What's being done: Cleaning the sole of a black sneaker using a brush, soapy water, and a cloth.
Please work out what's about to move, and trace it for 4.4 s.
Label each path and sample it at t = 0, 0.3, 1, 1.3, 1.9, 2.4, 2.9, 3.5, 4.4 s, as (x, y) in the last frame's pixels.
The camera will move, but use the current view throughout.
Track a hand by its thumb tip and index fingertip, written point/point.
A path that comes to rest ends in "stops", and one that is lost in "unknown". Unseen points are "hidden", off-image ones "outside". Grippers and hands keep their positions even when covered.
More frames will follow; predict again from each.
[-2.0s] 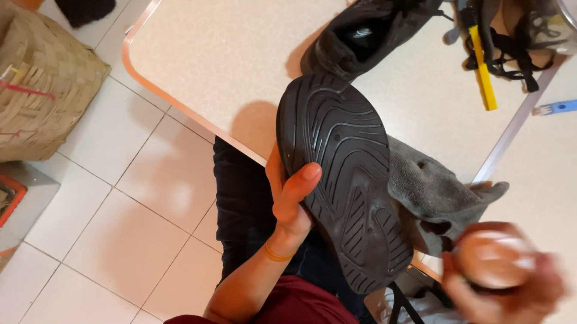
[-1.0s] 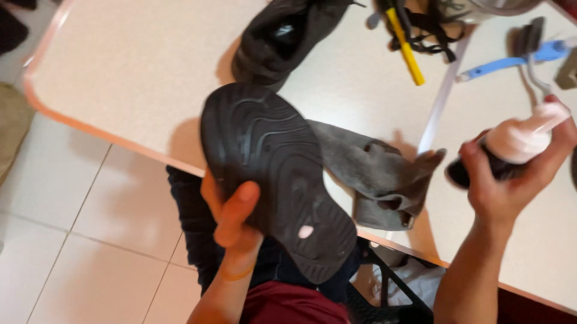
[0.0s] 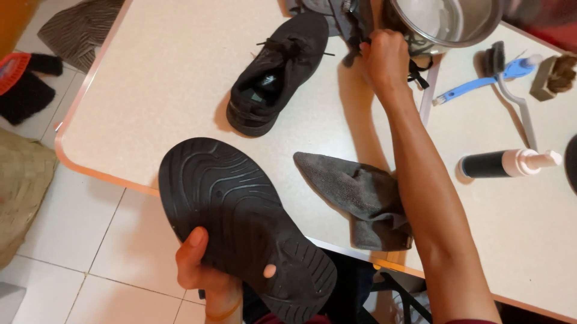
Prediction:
black sneaker with wavy tread: (242, 227) (241, 215) (259, 226) (255, 227) (252, 231) (259, 231) (259, 231) (268, 224) (230, 215)
black-handled scrubbing brush: (358, 31) (391, 66) (317, 249) (314, 256) (314, 268) (320, 277) (328, 265) (334, 264) (465, 13)
left hand: (192, 238)/(192, 236) (211, 217)/(218, 192) (239, 232)/(237, 195) (238, 230)/(226, 176) (236, 235)/(228, 183) (245, 235)/(237, 184) (244, 233)/(240, 192) (255, 225)/(242, 172) (199, 229)/(173, 195)
right hand: (366, 45)/(374, 50) (407, 66)/(405, 47) (337, 250)/(324, 238) (332, 264)/(320, 248) (325, 275)/(318, 262) (311, 283)/(320, 277) (345, 304)/(324, 262) (317, 281)/(320, 273) (490, 13)/(479, 9)

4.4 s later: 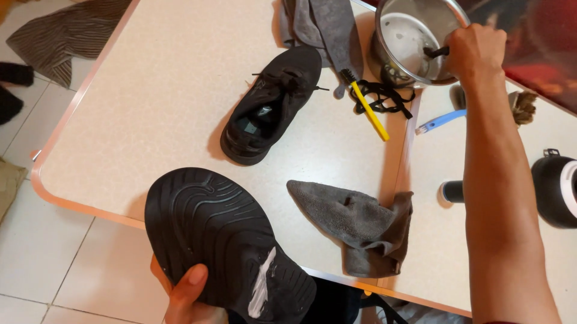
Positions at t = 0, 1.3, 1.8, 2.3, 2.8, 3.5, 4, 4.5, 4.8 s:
black sneaker with wavy tread: (227, 250) (251, 274) (260, 276) (270, 267) (273, 266) (280, 264) (284, 268) (282, 265) (284, 263)
black-handled scrubbing brush: (442, 52) (404, 164) (311, 309) (325, 296) outside (330, 303) outside outside outside
left hand: (197, 268)/(167, 230) (231, 269)/(224, 228) (241, 271)/(229, 225) (256, 261)/(238, 218) (260, 260)/(237, 211) (268, 264)/(247, 211) (271, 266)/(264, 232) (267, 261)/(252, 215) (274, 259)/(257, 218)
right hand: (462, 52)/(452, 47) (418, 146)/(405, 142) (324, 269)/(332, 255) (314, 235)/(346, 254) (311, 267)/(343, 288) (325, 256)/(345, 271) (308, 288)/(336, 301) (308, 290)/(347, 306) (307, 285)/(338, 299)

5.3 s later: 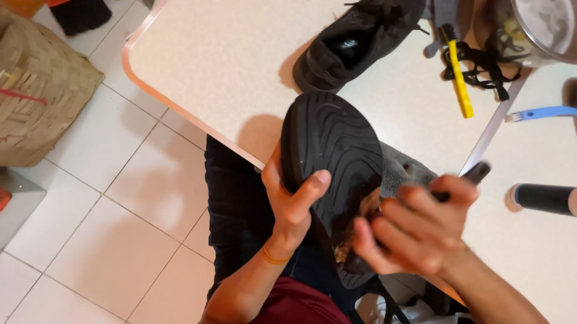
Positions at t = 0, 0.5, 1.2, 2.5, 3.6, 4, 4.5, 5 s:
black sneaker with wavy tread: (334, 185) (335, 183) (309, 184) (333, 162) (324, 169) (314, 162) (323, 165) (326, 160)
black-handled scrubbing brush: (410, 214) (415, 211) (490, 13) (472, 46) stops
gray cleaning cloth: (406, 173) (406, 173) (406, 173) (381, 191) (408, 218) (368, 221) (374, 229) (379, 228)
left hand: (323, 172)/(306, 119) (324, 170)/(321, 130) (285, 172)/(287, 150) (317, 176)/(320, 166) (314, 151)/(310, 109) (305, 143)/(301, 126) (317, 145)/(311, 124) (317, 151)/(311, 125)
right hand: (360, 214)/(394, 242) (366, 213)/(399, 237) (487, 27)/(500, 19) (386, 223)/(358, 208) (430, 248)/(423, 253) (355, 268)/(340, 251) (370, 275)/(354, 270) (340, 262)/(335, 247)

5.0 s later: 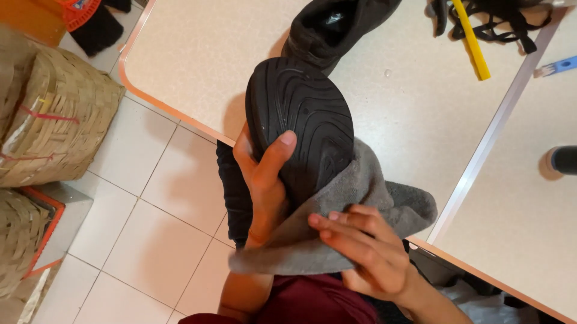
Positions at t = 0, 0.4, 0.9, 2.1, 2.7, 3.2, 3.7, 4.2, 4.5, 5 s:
black sneaker with wavy tread: (304, 146) (303, 147) (308, 152) (309, 154) (313, 154) (311, 158) (308, 156) (311, 156) (311, 157) (315, 159)
gray cleaning cloth: (352, 212) (362, 221) (386, 176) (358, 206) (356, 206) (371, 188) (366, 190) (373, 182) (374, 184) (377, 180)
left hand: (291, 137)/(285, 111) (289, 130)/(284, 112) (295, 135)/(286, 105) (293, 138)/(290, 121) (298, 137)/(290, 97) (295, 137)/(292, 106) (294, 136)/(293, 110) (297, 133)/(285, 91) (297, 136)/(296, 118) (301, 137)/(295, 103)
right hand: (332, 248)/(325, 233) (354, 262)/(343, 236) (371, 190)/(386, 181) (367, 245)/(349, 209) (333, 239)/(338, 229) (344, 210)/(347, 204) (349, 230)/(334, 218) (344, 216)/(348, 210) (337, 232)/(339, 227) (354, 212)/(347, 204)

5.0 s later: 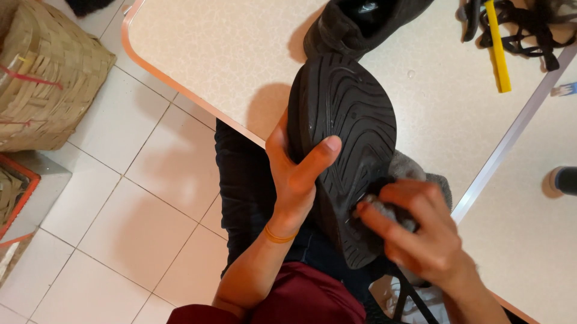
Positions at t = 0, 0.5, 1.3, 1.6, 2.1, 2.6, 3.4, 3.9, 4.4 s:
black sneaker with wavy tread: (345, 158) (349, 162) (349, 160) (347, 160) (356, 163) (359, 167) (357, 165) (354, 166) (352, 162)
gray cleaning cloth: (408, 187) (409, 192) (412, 186) (411, 180) (414, 203) (420, 191) (414, 196) (419, 187) (411, 198)
left hand: (336, 134)/(328, 96) (338, 138)/(335, 115) (341, 138)/(329, 92) (339, 138)/(325, 90) (344, 145)/(339, 132) (350, 148)/(336, 147) (351, 146)/(348, 124) (345, 142)/(341, 119) (342, 138)/(341, 119)
right hand: (374, 217)/(366, 208) (375, 212)/(375, 206) (374, 228)/(361, 211) (389, 184)/(387, 183) (355, 256)/(352, 242) (383, 234)/(373, 221) (367, 233)/(362, 222) (398, 208)/(390, 199) (372, 238)/(363, 234)

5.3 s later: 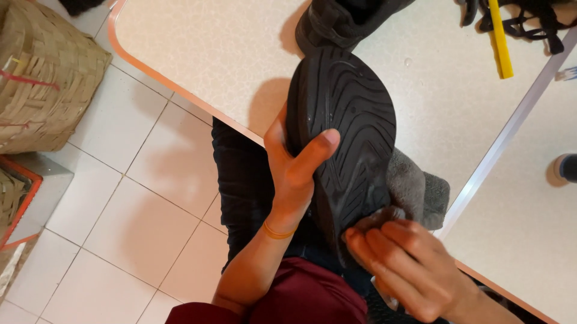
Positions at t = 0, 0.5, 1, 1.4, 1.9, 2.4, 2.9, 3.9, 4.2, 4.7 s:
black sneaker with wavy tread: (344, 155) (324, 148) (333, 146) (354, 149) (360, 148) (348, 139) (329, 140) (340, 141) (345, 148) (357, 150)
gray cleaning cloth: (410, 198) (403, 197) (403, 173) (416, 180) (435, 189) (419, 195) (419, 183) (414, 174) (412, 160) (421, 168)
left hand: (334, 131)/(325, 85) (306, 126)/(302, 122) (322, 129)/(316, 100) (341, 128)/(338, 116) (347, 130)/(346, 108) (332, 123)/(327, 114) (301, 128)/(294, 99) (325, 137)/(303, 141) (329, 147)/(308, 143) (344, 140)/(341, 99)
right hand: (361, 261)/(356, 237) (360, 267)/(356, 246) (373, 186)/(370, 180) (382, 203)/(379, 200) (432, 209)/(426, 200) (402, 250)/(378, 246) (381, 236)/(381, 228) (388, 224)/(379, 205) (385, 175)/(383, 171) (396, 191)/(387, 183)

